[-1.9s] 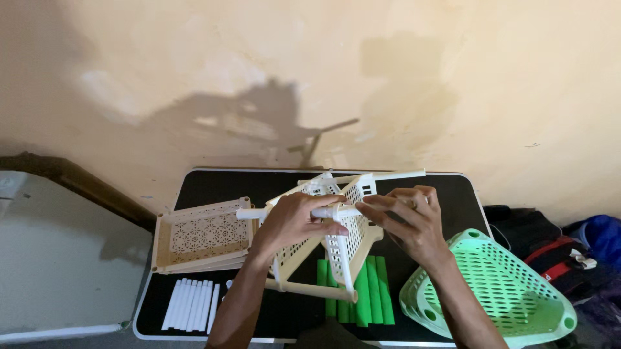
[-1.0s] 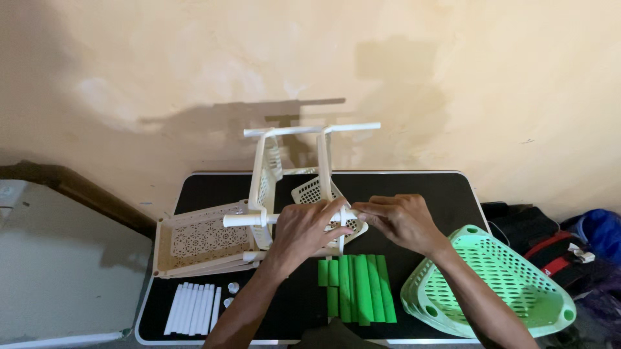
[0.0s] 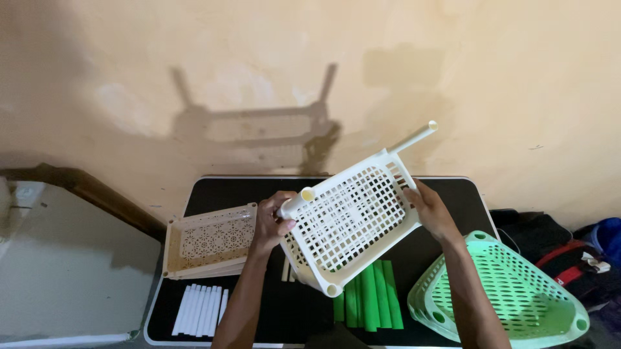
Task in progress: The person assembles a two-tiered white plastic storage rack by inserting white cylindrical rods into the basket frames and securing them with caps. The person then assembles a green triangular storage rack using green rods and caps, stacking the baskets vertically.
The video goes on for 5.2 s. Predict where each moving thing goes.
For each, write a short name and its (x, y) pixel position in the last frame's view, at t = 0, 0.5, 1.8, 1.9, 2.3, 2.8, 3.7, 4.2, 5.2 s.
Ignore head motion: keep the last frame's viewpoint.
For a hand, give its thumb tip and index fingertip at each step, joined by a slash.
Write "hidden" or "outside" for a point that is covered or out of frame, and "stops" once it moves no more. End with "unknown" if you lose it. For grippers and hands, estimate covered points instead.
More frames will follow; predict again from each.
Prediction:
white plastic rack frame: (347, 221) (346, 185) (195, 282) (195, 283) (212, 253) (306, 194) (318, 257) (319, 232) (335, 214)
white plastic rod: (299, 201) (344, 109) (99, 234) (99, 235) (132, 195) (300, 106) (397, 185) (399, 170) (327, 118)
white plastic rod: (293, 274) (293, 274) (299, 262) (300, 260) (318, 227) (404, 190) (382, 219) (385, 225) (294, 173)
left hand: (296, 221)/(299, 198) (328, 221)/(308, 177) (161, 343)/(110, 332) (159, 344)/(110, 333) (177, 303)/(135, 286) (292, 206)/(272, 174) (354, 237)/(354, 203) (369, 243)/(363, 203) (295, 199)/(282, 174)
right hand: (407, 191)/(402, 178) (410, 196)/(402, 190) (294, 254)/(308, 248) (295, 255)/(308, 248) (317, 216)/(323, 216) (402, 189)/(407, 181) (382, 223)/(381, 210) (391, 230)/(389, 215) (430, 205)/(439, 179)

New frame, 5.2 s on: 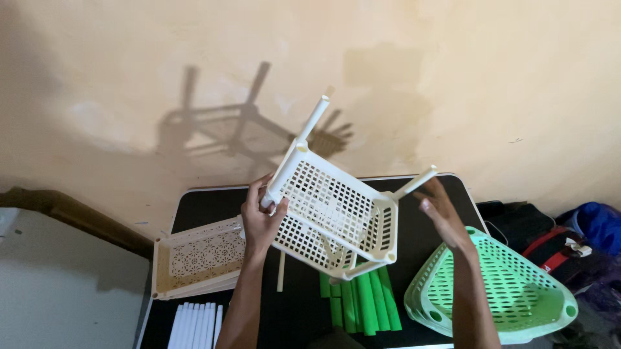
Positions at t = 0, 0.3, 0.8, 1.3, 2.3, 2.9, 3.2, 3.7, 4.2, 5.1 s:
white plastic rack frame: (328, 213) (336, 220) (338, 173) (262, 175) (131, 285) (274, 187) (324, 216) (336, 233) (326, 208) (333, 195)
white plastic rod: (314, 118) (324, 126) (388, 95) (276, 75) (125, 173) (344, 135) (397, 195) (405, 217) (394, 188) (413, 140)
white plastic rod: (284, 174) (287, 174) (334, 89) (189, 91) (5, 215) (308, 93) (385, 149) (408, 168) (398, 146) (354, 101)
white plastic rod: (281, 271) (281, 271) (281, 271) (281, 271) (295, 255) (402, 185) (395, 215) (393, 232) (392, 233) (293, 191)
left hand: (287, 200)/(273, 176) (288, 199)/(277, 176) (357, 247)/(345, 211) (262, 251)/(247, 237) outside (307, 221)/(291, 193) (360, 239)/(351, 204) (374, 258)/(369, 217) (376, 254)/(368, 219) (299, 217)/(289, 192)
right hand: (420, 199)/(427, 173) (397, 206)/(389, 208) (394, 206)/(389, 205) (350, 216)/(340, 210) (291, 248)/(296, 242) (409, 192)/(407, 177) (400, 228)/(396, 210) (402, 240)/(394, 227) (401, 241)/(393, 228) (447, 193)/(450, 174)

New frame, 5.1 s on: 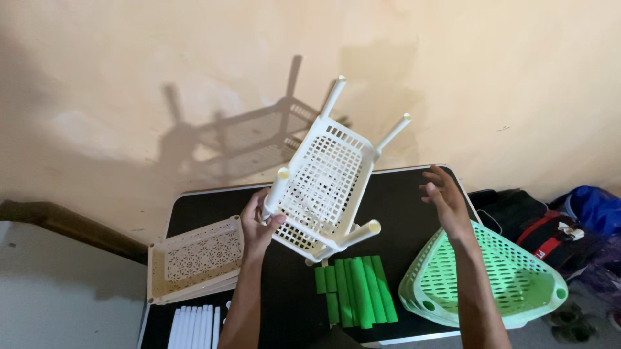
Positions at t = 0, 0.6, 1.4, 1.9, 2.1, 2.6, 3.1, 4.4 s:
white plastic rack frame: (318, 192) (331, 220) (334, 194) (330, 194) (329, 195) (295, 194) (205, 217) (299, 179)
white plastic rod: (393, 133) (434, 182) (426, 201) (424, 201) (423, 202) (382, 195) (290, 212) (364, 169)
white plastic rod: (333, 98) (374, 131) (401, 130) (398, 130) (396, 132) (355, 131) (240, 150) (333, 119)
white plastic rod: (277, 191) (264, 192) (273, 143) (270, 147) (269, 150) (235, 156) (119, 233) (236, 161)
white perforated rectangular basket: (313, 217) (313, 217) (313, 217) (313, 217) (313, 217) (313, 217) (314, 213) (444, 147)
left hand: (285, 215)/(275, 191) (268, 221)/(275, 198) (275, 215)/(285, 195) (273, 219)/(283, 195) (273, 217)/(283, 196) (245, 224)/(254, 212) (168, 295)/(170, 277) (257, 211)/(267, 205)
right hand: (429, 184)/(431, 164) (395, 204)/(391, 193) (388, 206)/(394, 193) (386, 206)/(397, 187) (385, 206)/(397, 188) (382, 207)/(365, 188) (338, 225)/(360, 225) (502, 191)/(495, 200)

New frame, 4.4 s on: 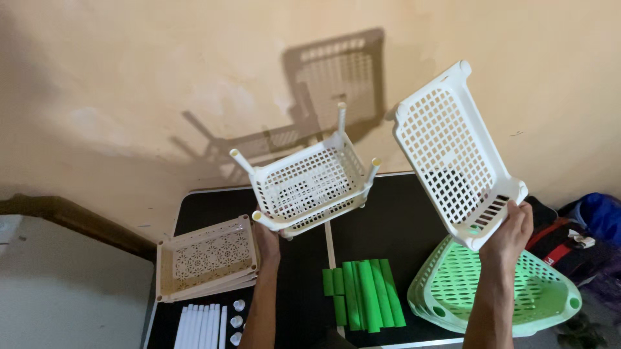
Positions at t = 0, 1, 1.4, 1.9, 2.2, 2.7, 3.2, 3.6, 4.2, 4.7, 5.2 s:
white plastic rack frame: (309, 186) (327, 191) (311, 204) (311, 204) (311, 204) (311, 204) (311, 204) (323, 212) (297, 243) (262, 295) (245, 297)
white plastic rod: (372, 173) (378, 198) (374, 208) (374, 208) (374, 208) (374, 208) (374, 208) (375, 209) (378, 256) (380, 315) (371, 308)
white plastic rod: (342, 121) (362, 161) (361, 163) (361, 163) (361, 163) (361, 163) (361, 163) (363, 163) (369, 212) (360, 253) (344, 251)
white plastic rod: (243, 163) (278, 169) (277, 170) (277, 170) (277, 170) (277, 170) (277, 170) (279, 172) (307, 150) (307, 173) (291, 175)
white perforated rectangular basket: (458, 155) (362, 247) (345, 261) (338, 228) (347, 228) (353, 259) (357, 286) (403, 280) (513, 261) (379, 181) (354, 207)
left hand: (262, 213)/(272, 207) (273, 213)/(280, 213) (271, 271)/(278, 256) (257, 263)/(261, 241) (277, 256)/(279, 239) (289, 266)/(297, 249) (321, 271)/(329, 258) (294, 225)/(281, 212) (292, 205)/(289, 190) (300, 244)/(293, 218) (302, 242)/(294, 218)
right hand: (515, 200)/(507, 209) (429, 226)/(424, 230) (404, 231)/(399, 234) (432, 225)/(414, 212) (435, 236)/(418, 220) (466, 246)/(463, 226) (370, 289)/(368, 248) (418, 289)/(424, 266) (547, 267)/(567, 249) (373, 217)/(386, 189) (350, 217)/(354, 181)

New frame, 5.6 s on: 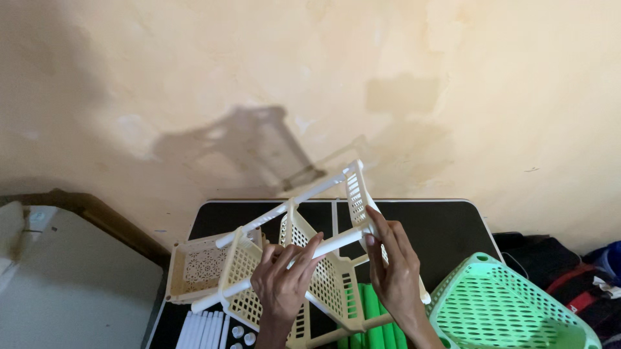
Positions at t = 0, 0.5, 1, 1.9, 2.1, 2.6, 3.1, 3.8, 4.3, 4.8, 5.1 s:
white plastic rack frame: (286, 276) (288, 282) (282, 263) (314, 259) (301, 259) (296, 234) (293, 229) (289, 234) (315, 245) (321, 239) (306, 254)
white plastic rod: (378, 321) (374, 322) (350, 308) hidden hidden (350, 214) (348, 214) (344, 213) (376, 227) (366, 174) (348, 176)
white plastic rod: (359, 260) (355, 265) (349, 249) (361, 207) (364, 198) (345, 167) (338, 168) (333, 170) (373, 191) (349, 204) (359, 223)
white plastic rod: (318, 188) (317, 194) (340, 203) (341, 219) (349, 228) (349, 233) (355, 239) (351, 246) (378, 313) (389, 310) (382, 315)
white perforated rectangular basket: (374, 228) (368, 234) (381, 249) (393, 254) (387, 251) (384, 225) (377, 223) (374, 226) (403, 263) (405, 248) (401, 249)
left hand: (322, 258)/(316, 235) (321, 257)/(315, 238) (321, 273)/(332, 267) (338, 259)/(333, 232) (350, 235)/(352, 213) (350, 242)/(356, 219) (352, 250)/(357, 226) (349, 254)/(355, 237) (373, 315)/(383, 301) (377, 286)/(371, 270) (378, 255)/(374, 207)
right hand: (369, 238)/(370, 208) (365, 236)/(365, 209) (388, 208)/(388, 179) (365, 224)/(362, 213) (365, 237)/(359, 220) (375, 230)/(372, 214) (360, 247)/(377, 208) (367, 254)/(378, 209) (399, 185)/(398, 186) (371, 216)/(378, 193) (366, 235)/(379, 215)

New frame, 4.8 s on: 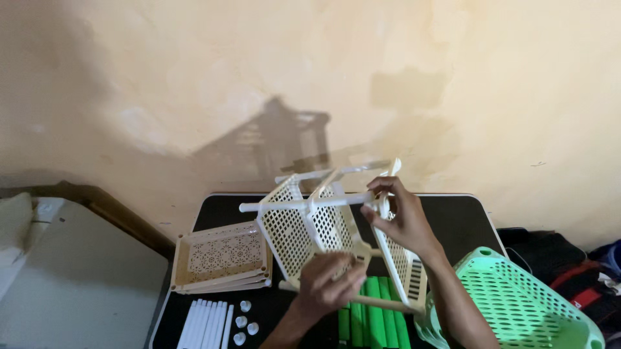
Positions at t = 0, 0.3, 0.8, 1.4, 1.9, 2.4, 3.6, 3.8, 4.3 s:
white plastic rack frame: (310, 233) (297, 246) (288, 258) (286, 261) (289, 262) (287, 248) (287, 292) stops
white plastic rod: (361, 169) (343, 171) (331, 178) (329, 183) (332, 185) (340, 195) (336, 233) (337, 236) (338, 240)
white plastic rod: (344, 200) (354, 218) (347, 227) (346, 227) (357, 240) (368, 274) (357, 323) stops
white plastic rod: (383, 303) (377, 309) (374, 313) (374, 313) (378, 314) hidden hidden hidden hidden
white perforated rectangular basket: (400, 242) (396, 243) (382, 241) (376, 242) (376, 241) (385, 239) (374, 266) stops
left hand: (372, 280)/(366, 264) (373, 249)/(368, 202) (361, 233)/(351, 213) (359, 234)/(349, 216) (362, 247)/(353, 235) (386, 286)/(382, 266) (350, 240)/(344, 223) (350, 240)/(343, 231) (349, 245)/(345, 233)
right hand: (366, 211)/(373, 187) (361, 230)/(374, 209) (365, 226)/(367, 213) (357, 221)/(351, 200) (346, 254)/(351, 218) (378, 199)/(378, 179) (358, 236)/(358, 224) (357, 235)/(357, 223) (362, 232)/(352, 216)

